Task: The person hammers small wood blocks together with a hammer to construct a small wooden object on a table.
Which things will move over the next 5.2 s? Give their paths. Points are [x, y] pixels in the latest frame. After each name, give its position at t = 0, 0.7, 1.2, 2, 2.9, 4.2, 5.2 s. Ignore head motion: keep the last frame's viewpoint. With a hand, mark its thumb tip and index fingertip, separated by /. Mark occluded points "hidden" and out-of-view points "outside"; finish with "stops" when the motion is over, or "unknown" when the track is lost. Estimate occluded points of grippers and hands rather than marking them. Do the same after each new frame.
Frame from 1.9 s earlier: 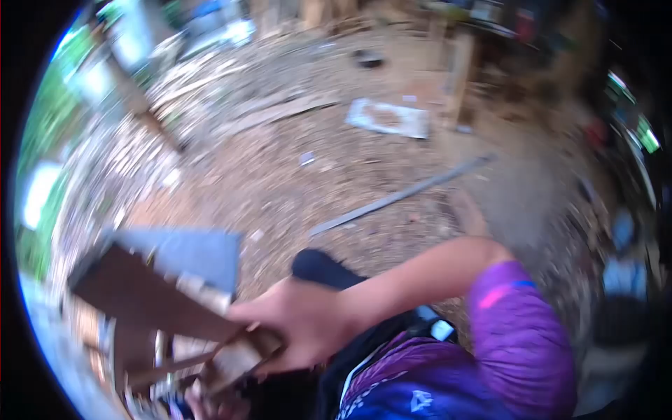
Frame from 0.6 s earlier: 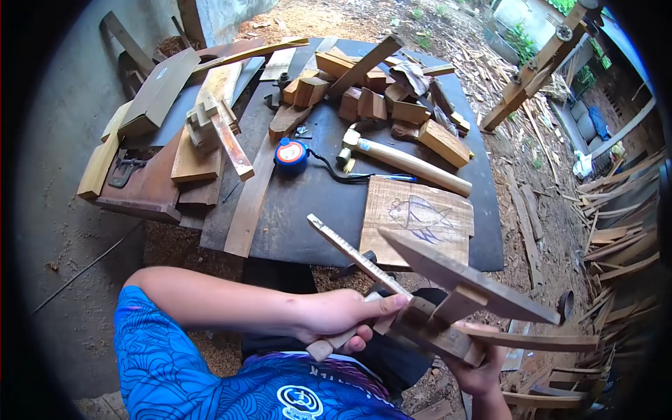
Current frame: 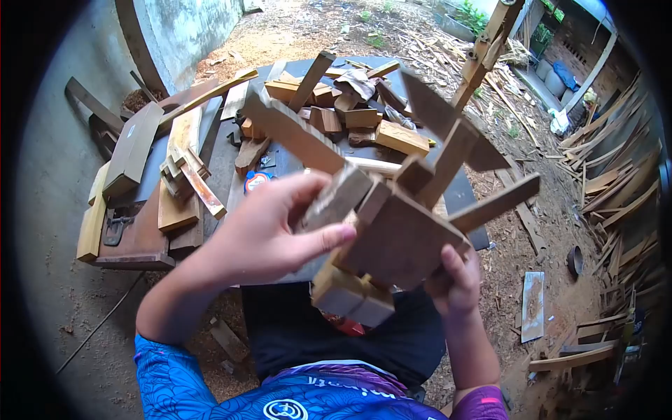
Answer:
wooden block figure with slats: [399, 236] [338, 152] [319, 161] [350, 188] [391, 152] [364, 151] [355, 159]
claw hammer with wooden handle: [373, 167] [370, 168] [377, 150] [461, 175] [461, 245] [440, 254] [413, 231]
small gray-brown wood block with nails: [334, 205] [297, 114] [259, 159] [272, 186] [319, 137] [283, 150] [278, 167]
left hand: [353, 230]/[344, 205] [310, 130]/[301, 106] [284, 178]/[271, 136] [307, 217]/[298, 181] [371, 181]/[359, 165] [325, 160]/[337, 168] [319, 178]/[331, 176]
right hand: [444, 249]/[434, 220] [403, 180]/[407, 168] [410, 167]/[423, 156] [484, 208]/[497, 202] [429, 284]/[458, 256] [434, 297]/[448, 255] [413, 269]/[432, 232]

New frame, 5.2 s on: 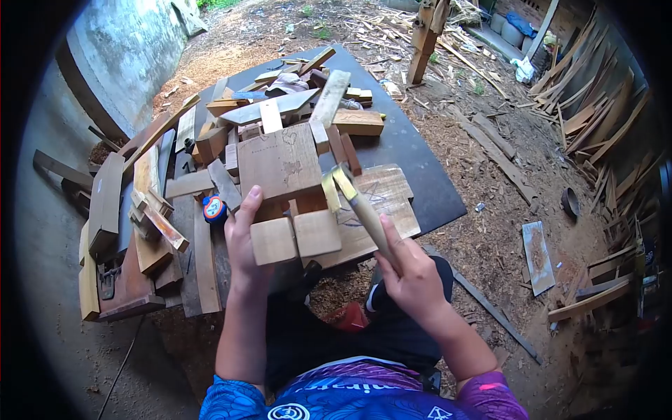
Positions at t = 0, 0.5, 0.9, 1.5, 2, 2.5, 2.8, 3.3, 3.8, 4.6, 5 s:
wooden block figure with slats: [278, 163] [268, 174] [278, 176] [291, 163] [289, 157] [282, 137] [274, 134] [275, 136] [263, 148] stops
claw hammer with wooden handle: [368, 218] [366, 221] [385, 243] [390, 239] [370, 232] [362, 206] [370, 200] [351, 182] [361, 198] [349, 189] [349, 189]
small gray-brown wood block with nails: [225, 187] [221, 196] [218, 202] [246, 174] [251, 164] [257, 154] [297, 205] [275, 274] [275, 274] [270, 273] [281, 230]
left hand: [254, 190]/[269, 184] [253, 196]/[253, 191] [264, 212]/[250, 185] [287, 193]/[279, 193] [288, 185]/[282, 184] [292, 175]/[274, 163] [280, 165]/[265, 153] [265, 149]/[259, 161] [212, 167]/[205, 165] [186, 188]/[195, 179] [165, 232]/[166, 217]
right hand: [377, 258]/[385, 215] [377, 258]/[383, 215] [401, 272]/[386, 232] [400, 290]/[404, 242] [373, 270]/[383, 223] [361, 247]/[371, 200] [358, 250]/[373, 199] [341, 203]/[351, 170] [357, 233]/[367, 191] [271, 290]/[268, 258] [297, 239]/[286, 226]

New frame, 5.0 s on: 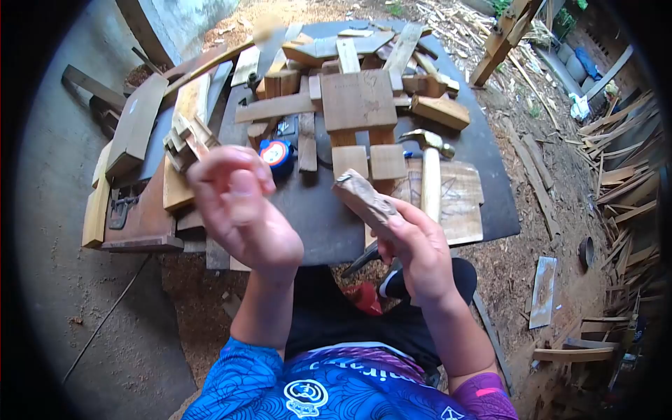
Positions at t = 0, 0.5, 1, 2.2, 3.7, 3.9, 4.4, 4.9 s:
claw hammer with wooden handle: [432, 178] [432, 178] [441, 190] [508, 258] [517, 274] [525, 273] [494, 281] [534, 277]
small gray-brown wood block with nails: [368, 203] [431, 207] [414, 213] [445, 207] [454, 224] [455, 222] [455, 219] [457, 211]
left hand: [244, 175]/[246, 154] [454, 243]/[446, 206] [434, 222]/[422, 213] [450, 213]/[442, 196] [451, 230]/[458, 213] [452, 229]/[456, 213] [453, 225]/[456, 210] [451, 221]/[457, 206]
right hand: [391, 220]/[373, 200] [449, 244]/[434, 220] [445, 240]/[465, 214] [505, 277]/[503, 249] [514, 297]/[528, 257] [514, 302]/[536, 266] [490, 301]/[507, 265] [514, 302]/[534, 269]

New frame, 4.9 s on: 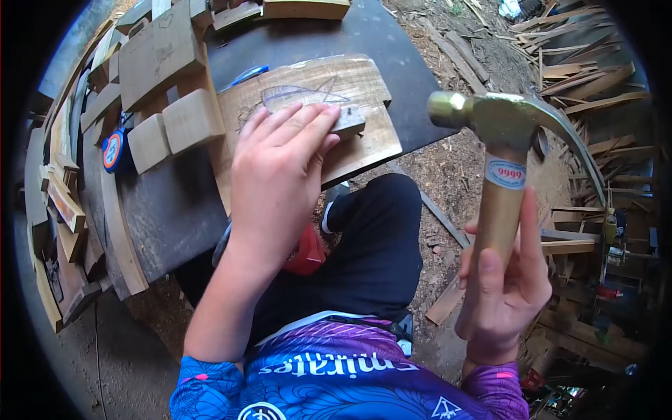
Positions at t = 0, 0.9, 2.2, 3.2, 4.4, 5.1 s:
claw hammer with wooden handle: [500, 205] [488, 181] [448, 170] [441, 271] [410, 287] [424, 282]
small gray-brown wood block with nails: [339, 122] [330, 112] [328, 149] [305, 257] [303, 301] [312, 306]
left hand: [331, 140]/[334, 114] [323, 113]/[323, 97] [332, 181]/[301, 134] [344, 297]/[342, 267] [331, 334]/[330, 312] [324, 316]/[316, 306]
right hand: [471, 250]/[495, 190] [460, 217]/[488, 154] [432, 195]/[465, 165] [407, 253]/[427, 248] [374, 252]/[393, 253] [410, 225]/[437, 238]

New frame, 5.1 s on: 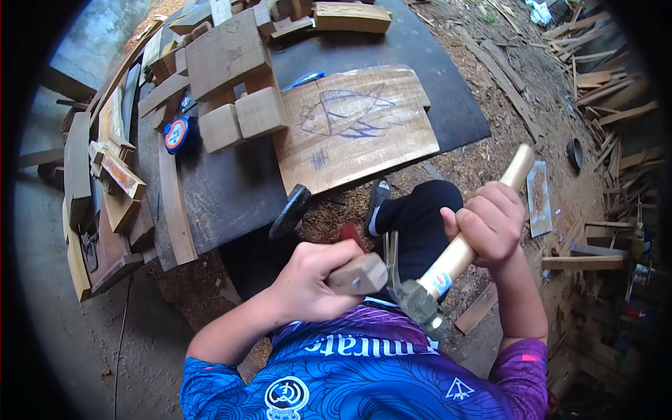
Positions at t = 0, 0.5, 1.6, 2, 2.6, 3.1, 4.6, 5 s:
claw hammer with wooden handle: [455, 259] [452, 263] [452, 293] [504, 239] [455, 235] [472, 183] [556, 103] [481, 157]
small gray-brown wood block with nails: [356, 276] [356, 291] [357, 304] [178, 213] [359, 120] [375, 105] [370, 104] [386, 105]
left hand: [365, 287]/[360, 275] [372, 316]/[366, 297] [346, 309]/[338, 297] [260, 264]/[258, 225] [358, 142]/[349, 107] [373, 119]/[358, 99] [370, 119]/[347, 117] [378, 121]/[370, 100]
right hand: [444, 208]/[467, 222] [436, 208]/[460, 223] [430, 286]/[452, 282] [498, 234]/[505, 233] [459, 273]/[452, 215] [469, 207]/[482, 143] [526, 132]/[544, 62] [485, 172]/[475, 118]

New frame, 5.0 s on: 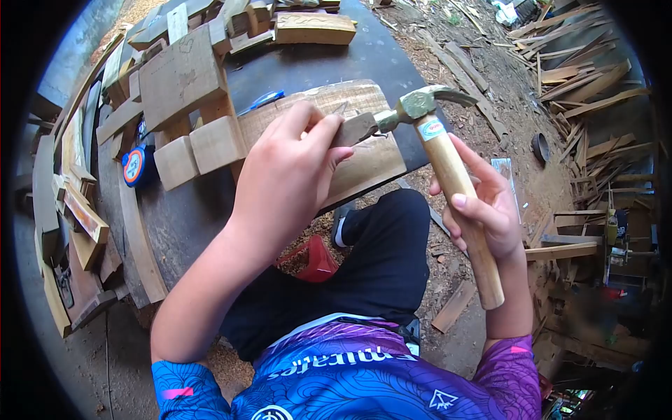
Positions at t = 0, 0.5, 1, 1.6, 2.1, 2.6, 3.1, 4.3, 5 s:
claw hammer with wooden handle: [452, 181] [479, 189] [493, 172] [549, 163] [489, 182] [494, 178] [552, 178] [437, 217] [436, 191]
small gray-brown wood block with nails: [351, 131] [344, 122] [365, 108] [371, 97] [361, 97] [371, 105] [372, 105] [338, 143] [322, 145]
left hand: [342, 150]/[333, 127] [345, 133]/[348, 94] [367, 119]/[371, 89] [367, 113]/[373, 87] [388, 125]/[380, 113] [407, 127]/[383, 128] [398, 122]/[376, 123] [355, 158]/[332, 123] [320, 172]/[312, 138]
right hand: [456, 199]/[445, 138] [474, 238]/[485, 151] [494, 214]/[512, 124] [522, 201]/[567, 112] [472, 220]/[499, 139] [483, 213]/[522, 132] [507, 219]/[560, 138] [429, 240]/[449, 177] [440, 213]/[439, 139]

